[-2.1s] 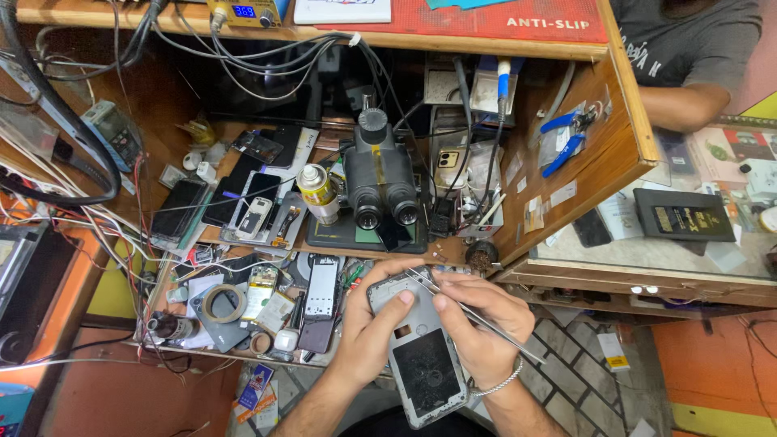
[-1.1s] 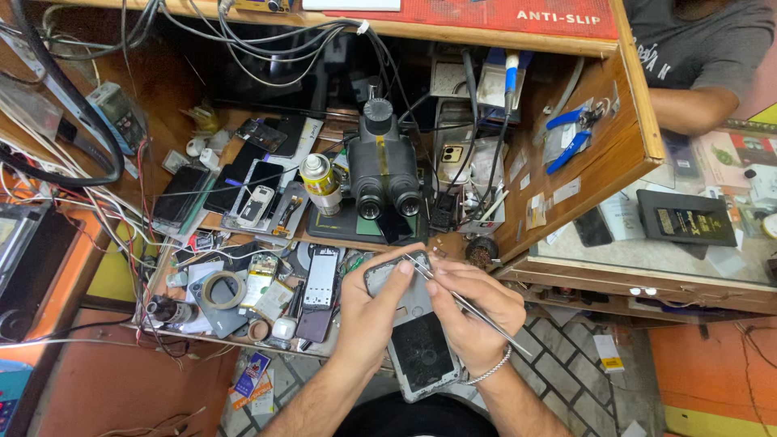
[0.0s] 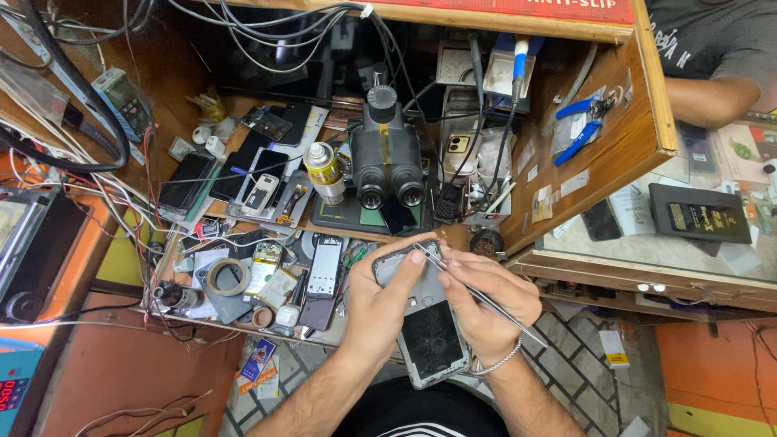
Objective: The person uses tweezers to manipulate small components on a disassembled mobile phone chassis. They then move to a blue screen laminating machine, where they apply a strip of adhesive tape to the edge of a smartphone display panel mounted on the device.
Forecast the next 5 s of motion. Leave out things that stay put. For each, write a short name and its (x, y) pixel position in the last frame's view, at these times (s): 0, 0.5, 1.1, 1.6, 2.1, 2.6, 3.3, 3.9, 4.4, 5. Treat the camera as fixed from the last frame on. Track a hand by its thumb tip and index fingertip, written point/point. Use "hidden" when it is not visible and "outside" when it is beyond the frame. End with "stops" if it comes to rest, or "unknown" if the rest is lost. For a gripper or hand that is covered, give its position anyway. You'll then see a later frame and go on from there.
grey phone chassis: (422, 313) (423, 314) (428, 311) (430, 313) (429, 308) (430, 303) (437, 315) (448, 318) stops
metal tweezers: (481, 296) (481, 296) (505, 292) (498, 298) (492, 303) (486, 309) (513, 296) stops
left hand: (422, 255)/(433, 239) (422, 256)/(432, 240) (420, 251)/(432, 232) (425, 255)/(435, 237) (428, 254)/(434, 237) (426, 252)/(428, 236) (425, 259)/(432, 228) (444, 257)/(460, 233) stops
right hand: (443, 274)/(451, 263) (444, 273)/(454, 263) (469, 266)/(472, 253) (456, 273)/(465, 262) (453, 274)/(461, 265) (447, 274)/(458, 263) (476, 274)/(479, 259) (465, 272)/(479, 262) stops

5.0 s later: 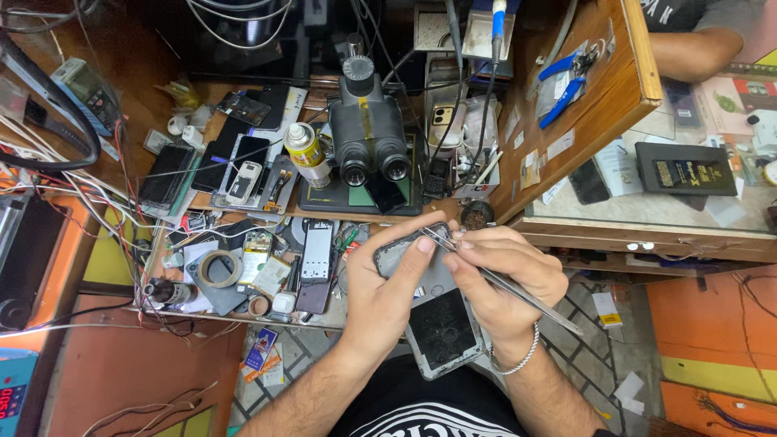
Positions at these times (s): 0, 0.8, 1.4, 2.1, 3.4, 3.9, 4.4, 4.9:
grey phone chassis: (432, 303) (432, 303) (420, 292) (387, 288) (344, 273) (339, 272) hidden hidden
smartphone display panel with flex cable: (279, 183) (279, 183) (279, 183) (279, 183) (279, 183) (266, 189) (207, 274) (57, 387)
left hand: (429, 242)/(441, 217) (427, 244)/(438, 224) (413, 234)/(421, 215) (317, 288)/(322, 285) (274, 196)/(277, 220) (264, 201)/(266, 206) (222, 307)/(223, 315) outside
right hand: (448, 256)/(463, 247) (444, 260)/(459, 252) (452, 239)/(464, 239) (386, 282)/(381, 261) (336, 262)/(348, 248) (329, 258)/(335, 246) (223, 273)/(218, 266) (67, 381)/(37, 353)

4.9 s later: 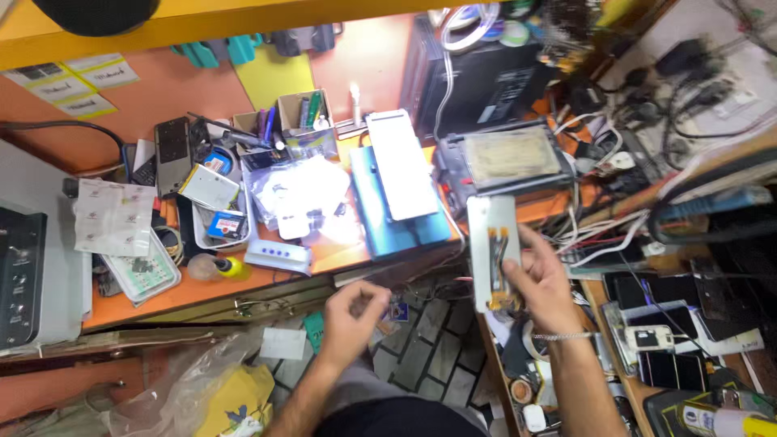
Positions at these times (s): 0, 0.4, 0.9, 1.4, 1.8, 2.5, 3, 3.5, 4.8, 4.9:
smartphone display panel with flex cable: (494, 252) (441, 178) (428, 172) (422, 157) (423, 156) (417, 149) (413, 158) (405, 170) (404, 162) (408, 160)
left hand: (387, 293)/(386, 296) (365, 257)/(356, 241) (338, 243)/(336, 233) (415, 180)/(405, 150) (415, 180)/(409, 152) (412, 176)/(406, 152) (408, 182)/(401, 157) (399, 196)/(391, 171) (399, 185)/(390, 162) (403, 182)/(394, 158)
right hand: (503, 262)/(511, 224) (452, 196)/(459, 155) (441, 185)/(446, 152) (432, 177)/(443, 147) (432, 168)/(440, 145) (428, 165)/(436, 143) (428, 172)/(434, 150) (459, 227)/(454, 203) (500, 72)/(489, 59) (502, 35)/(495, 25)

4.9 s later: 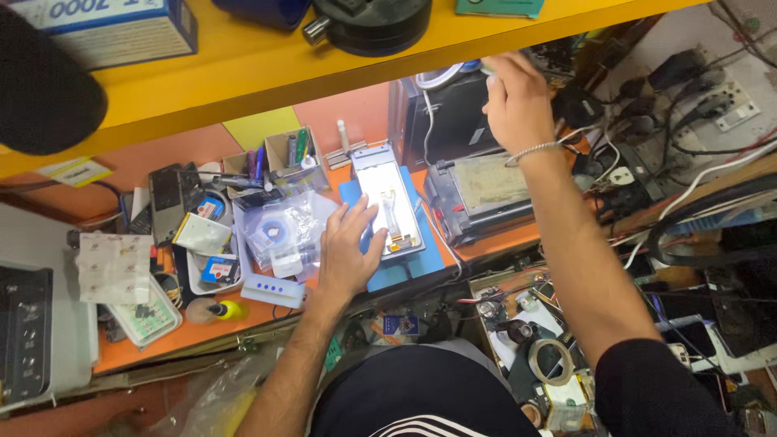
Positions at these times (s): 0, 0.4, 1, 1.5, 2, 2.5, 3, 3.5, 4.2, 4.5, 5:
smartphone display panel with flex cable: (390, 210) (410, 183) (411, 192) (406, 199) (412, 190) stops
small blue-purple spool: hidden hidden (561, 69) (502, 210) (509, 232) (757, 319) (590, 334) (457, 352) (461, 354) (476, 363) (463, 314)
left hand: (384, 234)/(375, 207) (382, 230)/(370, 195) (400, 225)/(392, 189) (395, 233)/(386, 196) (493, 224)/(508, 191) (490, 316)/(500, 328) (283, 328)/(296, 333) (350, 344)/(349, 296) (409, 361)/(411, 368) (345, 333)/(351, 329) (300, 319)/(288, 285)
right hand: (490, 83)/(484, 71) (510, 40)/(520, 7) (579, 69)/(579, 57) (516, 186)/(499, 196) (520, 209)/(507, 209) (775, 318)/(754, 313) (573, 345)/(566, 329) (434, 365)/(445, 345) (450, 365)/(442, 349) (454, 358)/(453, 358) (490, 332)/(498, 327)

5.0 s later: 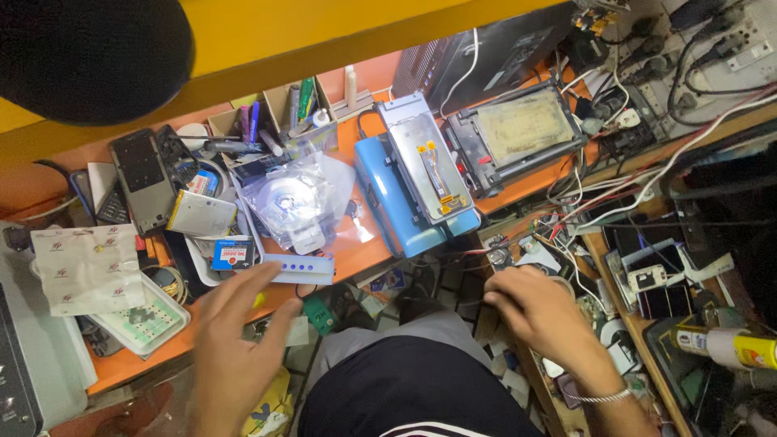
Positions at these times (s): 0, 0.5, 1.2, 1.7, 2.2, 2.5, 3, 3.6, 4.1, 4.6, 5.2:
smartphone display panel with flex cable: (429, 168) (429, 168) (426, 160) (422, 161) (418, 161) (418, 163) (416, 159) (396, 162) (371, 163) (374, 147) (378, 144)
small blue-purple spool: (461, 281) (448, 248) (477, 217) (465, 208) (465, 208) (465, 209) (484, 225) (468, 220) hidden hidden hidden
left hand: (289, 312)/(271, 276) (372, 187)/(360, 157) (389, 199)/(381, 161) (391, 202)/(385, 161) (392, 205)/(388, 161) (393, 205)/(388, 161) (373, 208)/(389, 189) (340, 172)/(338, 154) (356, 217)/(350, 206) (369, 201)/(358, 174) (365, 194)/(359, 170)
right hand: (494, 301)/(501, 295) (431, 242)/(441, 224) (453, 205)/(449, 195) (435, 206)/(437, 188) (433, 207)/(437, 189) (436, 207)/(438, 193) (461, 212)/(457, 212) (440, 209)/(446, 195) (393, 203)/(396, 173) (403, 176)/(402, 158) (407, 178)/(406, 158)

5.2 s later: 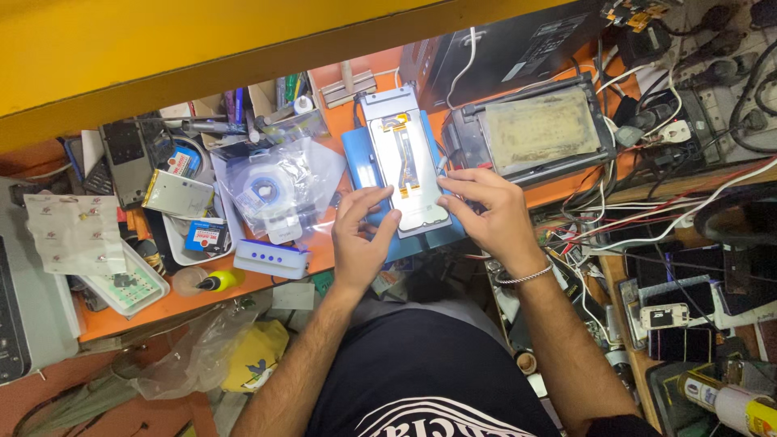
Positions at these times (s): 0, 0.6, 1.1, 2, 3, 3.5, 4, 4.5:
smartphone display panel with flex cable: (408, 172) (407, 177) (401, 187) (380, 203) (419, 196) (419, 196) hidden hidden
small blue-purple spool: hidden hidden (504, 248) (449, 262) hidden hidden (582, 407) (526, 311)
left hand: (396, 216)/(391, 191) (393, 221)/(386, 197) (417, 244)/(414, 223) (403, 261)/(399, 234) (477, 350)/(485, 326) (471, 287)/(472, 263) (570, 378)/(565, 399) (537, 289)/(537, 314)
right hand: (442, 202)/(441, 180) (444, 205)/(444, 182) (475, 242)/(472, 230) (433, 259)/(437, 234) (468, 352)/(460, 338) (554, 350)/(571, 324) (590, 423)/(633, 409) outside

